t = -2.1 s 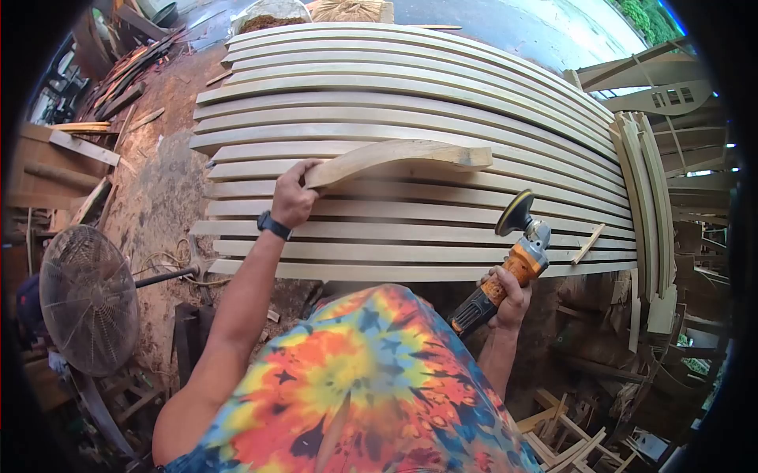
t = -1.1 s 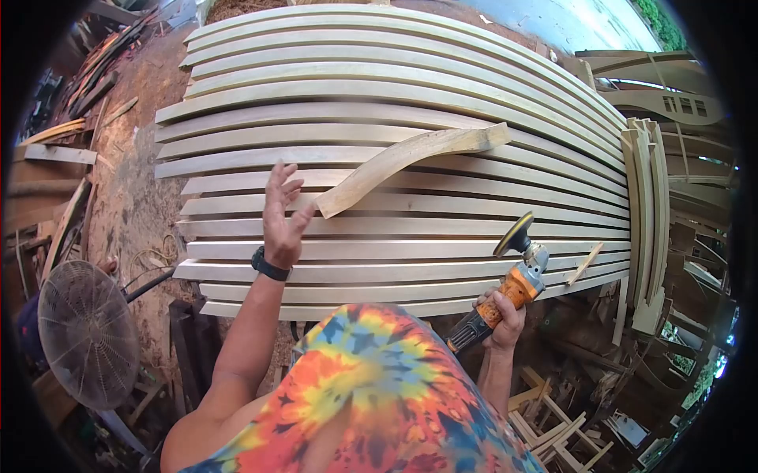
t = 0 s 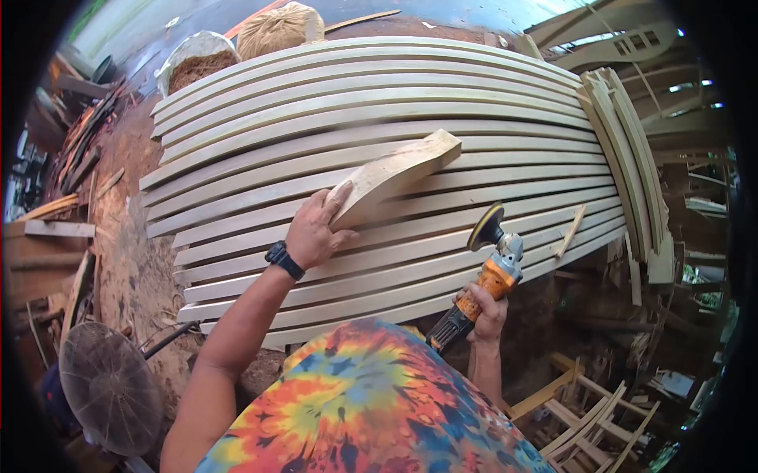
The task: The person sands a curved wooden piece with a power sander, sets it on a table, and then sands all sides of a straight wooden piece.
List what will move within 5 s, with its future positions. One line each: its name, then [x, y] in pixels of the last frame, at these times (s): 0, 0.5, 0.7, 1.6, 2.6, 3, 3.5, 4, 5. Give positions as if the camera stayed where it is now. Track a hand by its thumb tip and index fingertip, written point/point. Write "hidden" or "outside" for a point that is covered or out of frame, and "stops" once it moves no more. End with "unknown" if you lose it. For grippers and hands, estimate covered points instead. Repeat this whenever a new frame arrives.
curved wooden piece: [394, 171] [372, 254] [364, 268] [358, 274] stops
orange power sander: [488, 281] [511, 292] [504, 298] [483, 278] [481, 274] [478, 277] [484, 280] stops
left hand: [355, 237]/[347, 181] [312, 288]/[311, 244] [324, 298]/[318, 248] [343, 294]/[339, 262] stops
right hand: [475, 285]/[478, 272] [494, 296]/[501, 290] [485, 299]/[494, 292] [463, 284]/[481, 270] [460, 283]/[476, 273] [459, 288]/[478, 272] stops

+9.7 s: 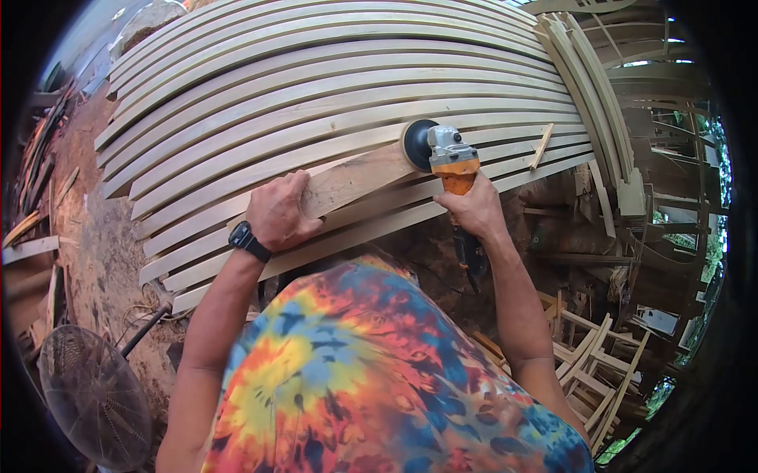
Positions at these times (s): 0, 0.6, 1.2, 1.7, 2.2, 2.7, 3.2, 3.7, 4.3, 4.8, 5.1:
curved wooden piece: [329, 189] [329, 188] [327, 188] [327, 189] [327, 190] [327, 189] [326, 188] [328, 188] [338, 181] [311, 125] [283, 135]
orange power sander: [456, 179] [463, 181] [464, 182] [453, 181] [453, 183] [449, 183] [454, 181] [450, 186] [482, 180] [500, 198] [492, 192]
left hand: [315, 216]/[306, 177] [314, 215]/[305, 179] [315, 217]/[305, 178] [314, 213]/[303, 183] [314, 213]/[302, 185] [314, 213]/[303, 184] [313, 212]/[301, 185] [313, 210]/[302, 183] [326, 208]/[303, 177] [301, 84]/[314, 92] [258, 142]/[268, 140]
right hand: [443, 188]/[460, 175] [447, 194]/[464, 179] [445, 194]/[462, 177] [438, 195]/[455, 176] [436, 199]/[452, 182] [435, 198]/[452, 179] [438, 198]/[453, 178] [438, 201]/[454, 179] [464, 187]/[473, 180] [481, 200]/[488, 196] [473, 195]/[480, 191]

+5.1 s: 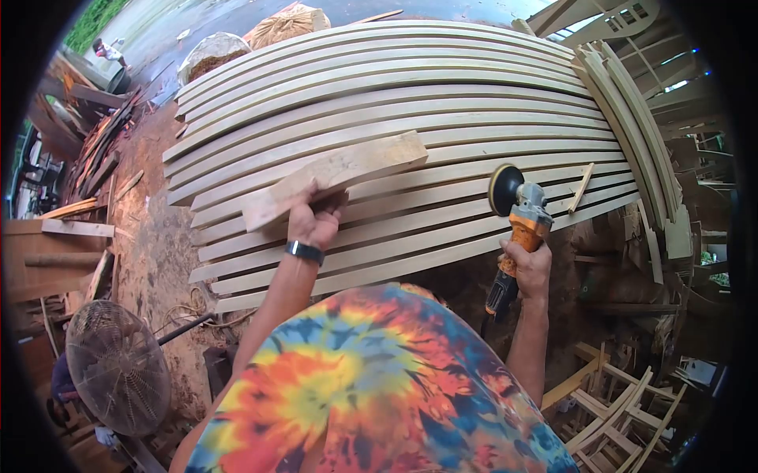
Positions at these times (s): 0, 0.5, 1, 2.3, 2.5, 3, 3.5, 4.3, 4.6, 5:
curved wooden piece: [334, 173] [353, 223] [359, 222] stops
orange power sander: [523, 234] [502, 219] [495, 220] [486, 218] [487, 216] [481, 212] [487, 224] [486, 224] [503, 219] [490, 216]
left hand: [311, 176]/[321, 176] [332, 230]/[350, 230] [357, 241]/[343, 206] [361, 247]/[349, 208] stops
right hand: [505, 237]/[513, 233] [483, 225]/[494, 216] [474, 231]/[491, 219] [468, 231]/[485, 219] [467, 229]/[485, 216] [461, 227]/[478, 211] [471, 235]/[487, 223] [469, 238]/[485, 224] [485, 229]/[500, 221] [473, 227]/[488, 215]

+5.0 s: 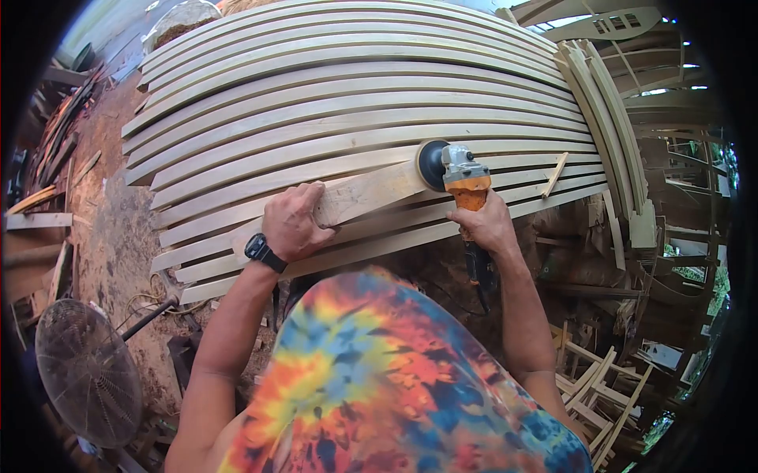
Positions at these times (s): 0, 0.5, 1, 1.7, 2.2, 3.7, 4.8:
curved wooden piece: [335, 201] [333, 202] [328, 205] [337, 205] [354, 194] [353, 199] [353, 201]
orange power sander: [469, 196] [470, 195] [482, 198] [465, 199] [460, 202] [402, 222] [392, 240]
left hand: [332, 224]/[323, 185] [332, 224]/[322, 186] [293, 240]/[274, 184] [295, 244]/[278, 207] [315, 229]/[302, 190] [322, 230]/[308, 194] [324, 232]/[310, 194]
right hand: [452, 207]/[466, 195] [454, 207]/[466, 201] [463, 207]/[474, 197] [444, 212]/[455, 202] [437, 215]/[453, 207] [376, 237]/[411, 216] [367, 254]/[403, 229]

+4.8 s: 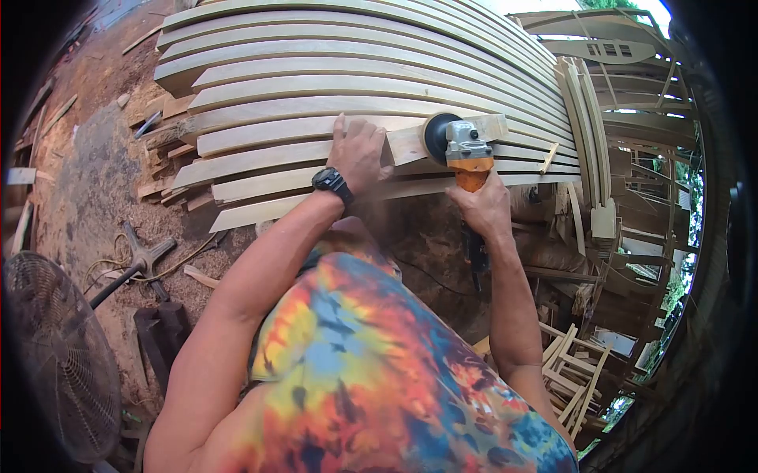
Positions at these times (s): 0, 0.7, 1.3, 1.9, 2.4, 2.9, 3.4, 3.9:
orange power sander: [470, 175] [470, 180] [507, 171] [506, 166] [491, 170] [486, 174] [475, 178] [474, 179]
right hand: [451, 184]/[475, 169] [451, 188]/[475, 173] [488, 177]/[503, 173] [489, 171]/[498, 166] [475, 177]/[488, 167] [470, 183]/[486, 171] [462, 189]/[480, 170] [458, 190]/[479, 173]

